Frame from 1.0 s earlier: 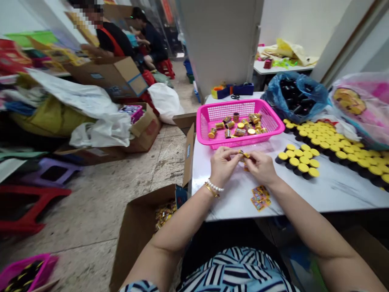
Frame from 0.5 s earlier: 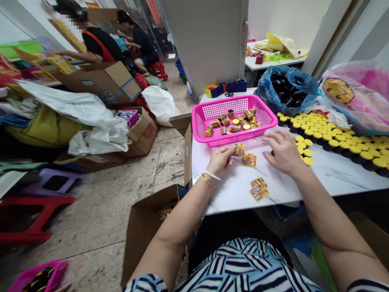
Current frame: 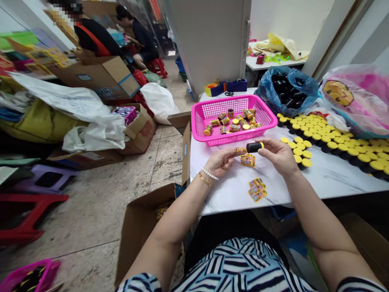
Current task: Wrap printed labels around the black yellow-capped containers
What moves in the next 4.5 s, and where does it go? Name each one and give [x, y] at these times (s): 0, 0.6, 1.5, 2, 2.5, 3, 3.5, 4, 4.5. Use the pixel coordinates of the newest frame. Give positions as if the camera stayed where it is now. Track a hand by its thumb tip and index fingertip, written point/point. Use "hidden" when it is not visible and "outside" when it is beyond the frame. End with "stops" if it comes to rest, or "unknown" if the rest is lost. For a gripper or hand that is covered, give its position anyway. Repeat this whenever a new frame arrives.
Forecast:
black container with yellow cap: [255, 147] [246, 150] [246, 149] [245, 152] [238, 148] [240, 150] [239, 149] [237, 151] [240, 153]
right hand: [258, 151]/[257, 141] [250, 154]/[249, 144] [246, 151]/[249, 145] [243, 156]/[245, 147] [242, 154]/[240, 142] [246, 153]/[245, 147] [242, 155]/[243, 147] [240, 156]/[241, 149] [244, 156]/[244, 150]

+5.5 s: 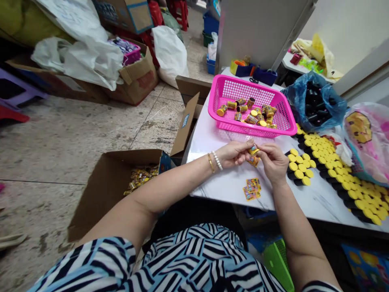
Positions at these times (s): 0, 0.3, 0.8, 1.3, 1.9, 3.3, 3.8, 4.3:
black container with yellow cap: hidden hidden hidden [297, 171] [282, 169] stops
yellow printed sleeve label: hidden hidden hidden hidden [254, 155] [258, 142] stops
left hand: [256, 138]/[253, 153] [256, 136]/[253, 153] [254, 131]/[251, 146] [253, 158]/[253, 158] [254, 150]/[255, 149] [251, 138]/[249, 140] [256, 144]/[253, 140] [255, 142]/[248, 140]
right hand: [256, 153]/[257, 148] [251, 154]/[256, 144] [257, 145]/[256, 136] [293, 165]/[295, 163] [281, 170]/[282, 168] [260, 140]/[252, 143] [259, 144]/[252, 144] [260, 143]/[254, 140]

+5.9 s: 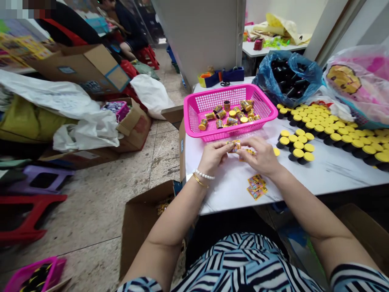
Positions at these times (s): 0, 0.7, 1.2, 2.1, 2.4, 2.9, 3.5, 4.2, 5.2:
black container with yellow cap: [276, 152] [254, 145] [249, 148] [236, 142] [249, 123] [241, 130] [244, 138] [243, 137] [242, 135]
yellow printed sleeve label: [235, 146] [241, 148] [238, 149] [226, 144] [242, 121] [238, 129] [241, 138] [240, 134] [239, 134]
left hand: [236, 144]/[235, 148] [237, 147]/[239, 147] [237, 143]/[236, 148] [231, 139]/[232, 135] [252, 125]/[246, 117] [245, 129]/[242, 129] [244, 128]/[241, 138] [245, 130]/[245, 143] [242, 127]/[243, 137]
right hand: [240, 150]/[244, 147] [257, 147]/[260, 140] [248, 150]/[253, 144] [240, 147]/[238, 133] [253, 132]/[254, 119] [245, 137]/[248, 131] [246, 139]/[244, 129] [247, 139]/[249, 133] [245, 137]/[246, 132]

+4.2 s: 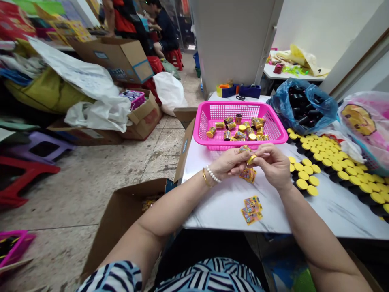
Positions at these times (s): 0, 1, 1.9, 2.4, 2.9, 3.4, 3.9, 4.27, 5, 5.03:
yellow printed sleeve label: hidden hidden hidden hidden [259, 171] [248, 166] [250, 160] [257, 159] stops
left hand: [254, 152]/[250, 163] [250, 146]/[249, 156] [249, 174]/[250, 171] [248, 170]/[247, 171] [258, 169]/[254, 170] [253, 161]/[245, 159] [249, 155]/[243, 155] [254, 157]/[250, 154] [254, 160]/[251, 160] [254, 160]/[250, 160]
right hand: [254, 160]/[256, 154] [251, 157]/[253, 152] [283, 149]/[282, 147] [264, 187]/[259, 184] [258, 168]/[254, 170] [251, 162]/[252, 169] [256, 159]/[255, 163] [263, 157]/[262, 157] [263, 160]/[260, 161] [264, 160]/[260, 161]

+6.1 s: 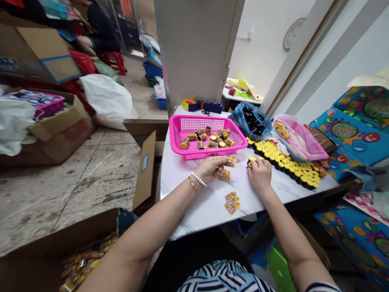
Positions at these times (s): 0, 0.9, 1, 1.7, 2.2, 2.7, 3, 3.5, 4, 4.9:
black container with yellow cap: [251, 162] [241, 152] [240, 152] [235, 157] [237, 155] [236, 159] [237, 157] [232, 162] [231, 161] [230, 166]
left hand: [231, 158]/[231, 161] [228, 156]/[228, 159] [228, 157]/[227, 159] [226, 156]/[226, 158] [225, 155]/[225, 156] [226, 156]/[227, 157] [229, 154]/[228, 160] [234, 161]/[231, 161] [233, 160]/[230, 158] [231, 154]/[230, 166]
right hand: [249, 168]/[250, 165] [244, 161]/[242, 154] [243, 156]/[242, 153] [234, 160]/[233, 154] [239, 157]/[238, 151] [236, 159]/[237, 155] [236, 161]/[238, 154] [234, 167]/[233, 157] [233, 165]/[233, 157] [233, 166]/[233, 161]

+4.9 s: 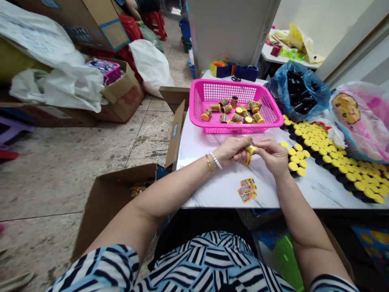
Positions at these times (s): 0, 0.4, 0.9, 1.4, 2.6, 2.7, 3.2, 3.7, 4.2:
yellow printed sleeve label: hidden hidden hidden hidden [256, 143] [255, 142] [246, 143] [256, 145] [257, 146]
left hand: [255, 135]/[251, 149] [255, 136]/[253, 150] [256, 135]/[251, 144] [246, 150]/[246, 147] [257, 142]/[248, 144] [255, 141]/[246, 143] [247, 136]/[243, 139] [250, 131]/[245, 143] [254, 137]/[252, 142]
right hand: [254, 150]/[257, 144] [255, 150]/[256, 143] [254, 148]/[258, 133] [272, 146]/[270, 140] [260, 141]/[258, 148] [260, 141]/[258, 149] [250, 146]/[252, 153] [260, 140]/[258, 149] [263, 140]/[257, 149]

